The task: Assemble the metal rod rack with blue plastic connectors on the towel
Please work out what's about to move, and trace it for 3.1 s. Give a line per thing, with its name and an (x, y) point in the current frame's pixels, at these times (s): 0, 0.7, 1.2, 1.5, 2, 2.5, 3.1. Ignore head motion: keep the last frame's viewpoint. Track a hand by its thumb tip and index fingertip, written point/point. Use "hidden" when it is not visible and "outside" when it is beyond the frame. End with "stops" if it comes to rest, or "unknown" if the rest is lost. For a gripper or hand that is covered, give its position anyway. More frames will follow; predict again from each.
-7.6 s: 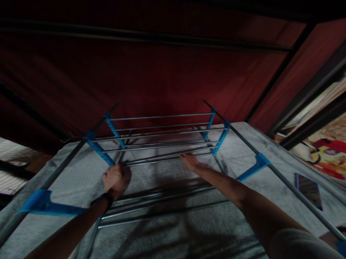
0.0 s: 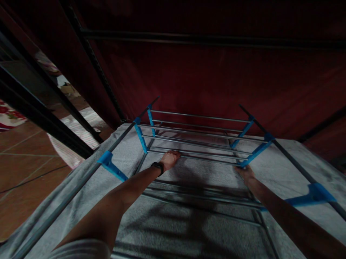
left hand: (178, 159)/(180, 158) (146, 156)/(146, 153) (148, 155)/(147, 154) stops

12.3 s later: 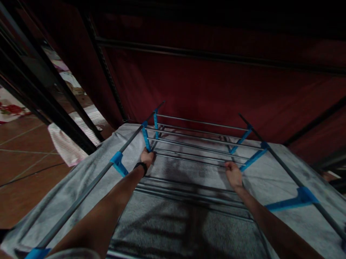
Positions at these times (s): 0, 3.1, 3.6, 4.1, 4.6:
left hand: (154, 152)/(152, 150) (155, 148)/(153, 147) (155, 150)/(153, 148) (155, 153)/(154, 149) (156, 149)/(159, 150)
right hand: (228, 168)/(223, 165) (157, 149)/(161, 150) (158, 150)/(160, 149) unknown

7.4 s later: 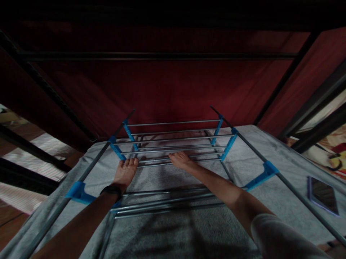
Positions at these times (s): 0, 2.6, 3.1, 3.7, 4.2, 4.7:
thin metal rod: (176, 163) (181, 166) stops
left hand: (133, 165)/(137, 162) (148, 164)/(150, 161) (147, 169)/(152, 164) (142, 177)/(147, 174) (132, 165)/(132, 159) (130, 166)/(132, 163)
right hand: (172, 160)/(170, 159) (134, 163)/(131, 161) stops

